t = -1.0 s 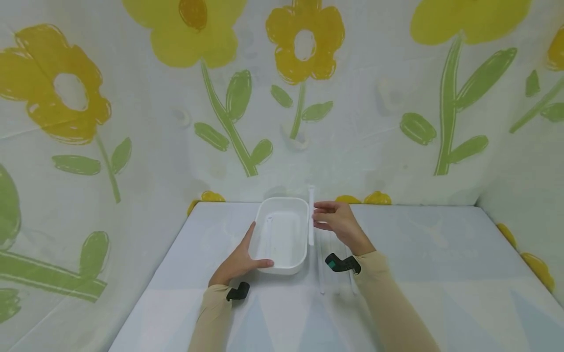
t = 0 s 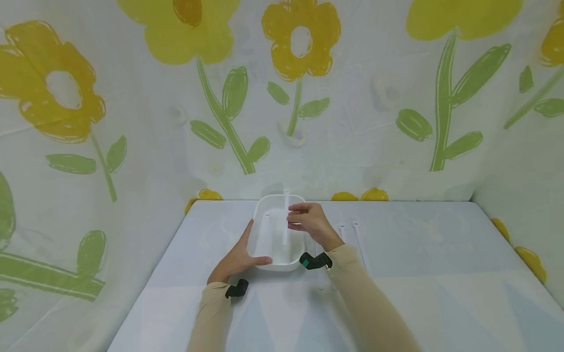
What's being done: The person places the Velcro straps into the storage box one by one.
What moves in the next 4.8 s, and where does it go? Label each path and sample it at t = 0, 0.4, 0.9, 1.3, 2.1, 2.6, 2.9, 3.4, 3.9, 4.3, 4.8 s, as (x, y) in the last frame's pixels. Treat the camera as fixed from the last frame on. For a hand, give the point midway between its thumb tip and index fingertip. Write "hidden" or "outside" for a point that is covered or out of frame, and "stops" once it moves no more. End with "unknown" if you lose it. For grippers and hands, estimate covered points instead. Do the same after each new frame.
white Velcro strap: (285, 217) (279, 220) (273, 224) (271, 226) (270, 228) (269, 229) (269, 229) (268, 232) stops
right hand: (286, 214) (280, 217) (273, 219) (270, 223) (270, 226) (270, 227) (270, 228) (270, 230) (269, 231) (268, 228) (274, 218)

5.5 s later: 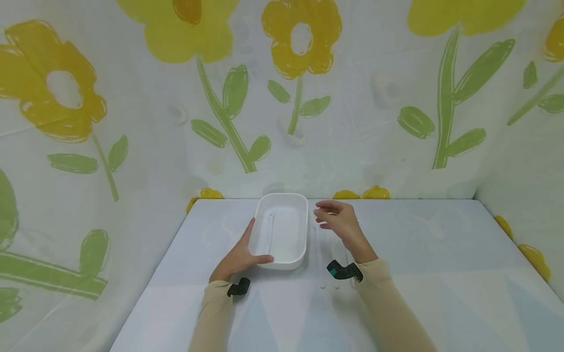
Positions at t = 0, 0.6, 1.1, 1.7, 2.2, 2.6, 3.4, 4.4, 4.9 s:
right hand: (314, 208) (345, 211) (359, 215) (368, 226) (367, 234) (366, 238) stops

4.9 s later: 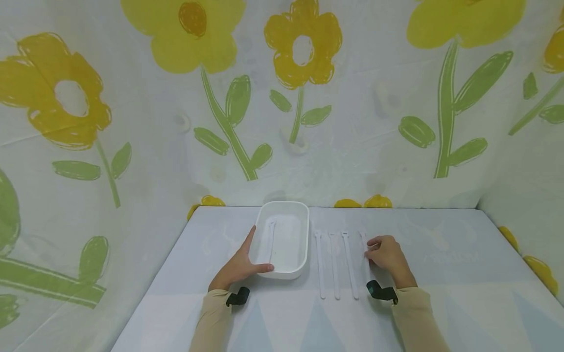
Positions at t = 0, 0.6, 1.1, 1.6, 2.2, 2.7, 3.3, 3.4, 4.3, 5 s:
white Velcro strap: (367, 261) (364, 255) (361, 251) (359, 248) (356, 246) (355, 245) (348, 235) (346, 234) (315, 224) (300, 222)
right hand: (367, 252) (365, 246) (364, 240) (361, 237) (359, 235) (357, 232) (350, 222) (347, 220) (317, 213) (301, 212)

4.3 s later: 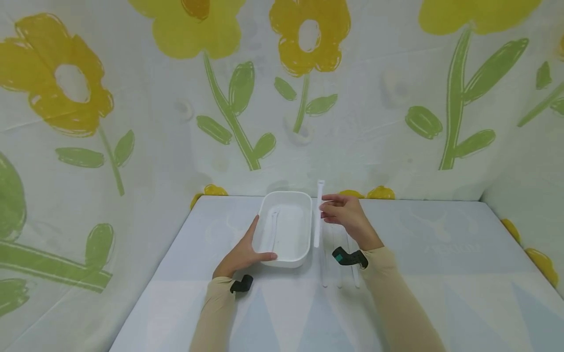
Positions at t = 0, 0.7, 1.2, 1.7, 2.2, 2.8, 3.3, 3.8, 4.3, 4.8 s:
white Velcro strap: (318, 214) (303, 212) (294, 214) (286, 216) (282, 219) (280, 220) (278, 222) stops
right hand: (320, 203) (305, 203) (296, 205) (287, 207) (283, 209) (281, 211) stops

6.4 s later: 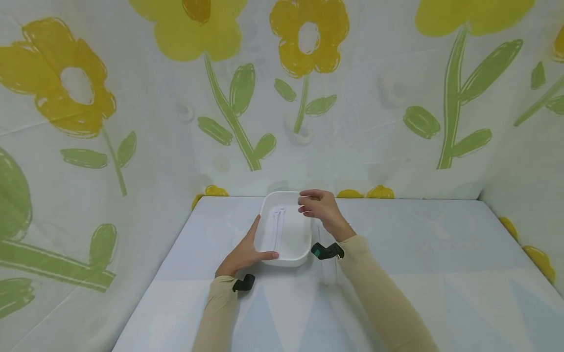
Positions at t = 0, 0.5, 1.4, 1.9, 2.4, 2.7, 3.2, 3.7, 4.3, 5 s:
right hand: (298, 197) (320, 200) (342, 211) (349, 215) (350, 221) (349, 225) (349, 229) (348, 235) (351, 240) (354, 243)

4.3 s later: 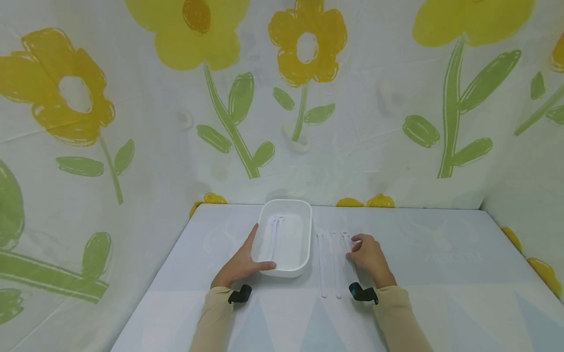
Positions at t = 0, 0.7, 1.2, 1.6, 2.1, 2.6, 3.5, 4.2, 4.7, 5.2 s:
white Velcro strap: (351, 264) (354, 262) (355, 263) (356, 262) (357, 263) (356, 262) (351, 256) (349, 252) (346, 244) (338, 231)
right hand: (350, 250) (354, 254) (355, 255) (359, 256) (358, 257) (356, 251) (353, 245) (351, 241) (349, 232) (340, 220)

